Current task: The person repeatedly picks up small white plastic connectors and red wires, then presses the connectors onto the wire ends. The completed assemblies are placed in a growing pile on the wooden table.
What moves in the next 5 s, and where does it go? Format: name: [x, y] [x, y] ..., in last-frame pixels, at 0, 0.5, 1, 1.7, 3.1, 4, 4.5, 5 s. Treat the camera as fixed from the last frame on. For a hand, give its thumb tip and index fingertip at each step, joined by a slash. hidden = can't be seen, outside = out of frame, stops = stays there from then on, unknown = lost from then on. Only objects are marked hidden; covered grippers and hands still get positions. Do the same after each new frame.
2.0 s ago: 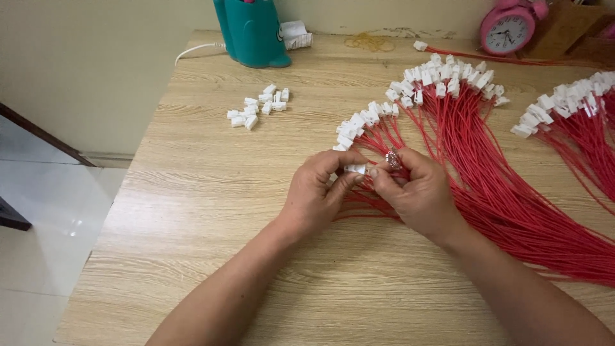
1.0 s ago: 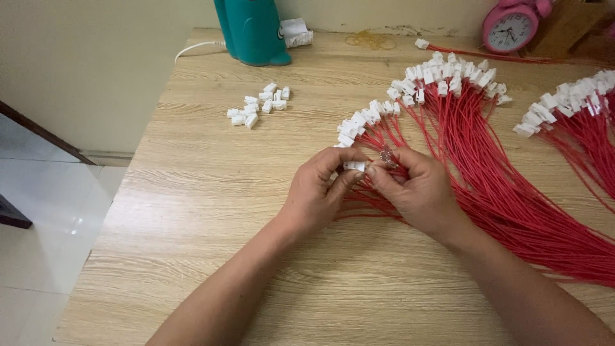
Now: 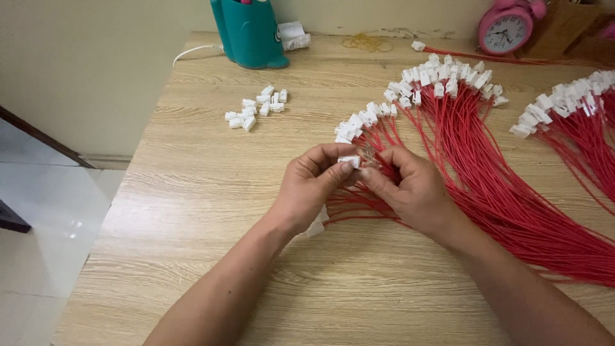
bunch of red wires with metal terminals: [386, 169] [387, 167] [381, 172] [393, 164] [384, 153] [390, 156] [393, 160] [390, 163]
left hand: [352, 164]/[356, 148] [353, 168]/[355, 153] [352, 160]/[352, 146] [348, 160]/[352, 157] [256, 127]/[254, 119] [338, 156]/[338, 139] [346, 168]/[343, 149] [343, 163]/[342, 144]
right hand: [368, 172]/[374, 173] [370, 166]/[371, 175] [359, 165]/[360, 179] [371, 162]/[370, 161] [364, 154]/[370, 161] [364, 158]/[369, 161] [367, 161]/[371, 160] [366, 165]/[369, 166]

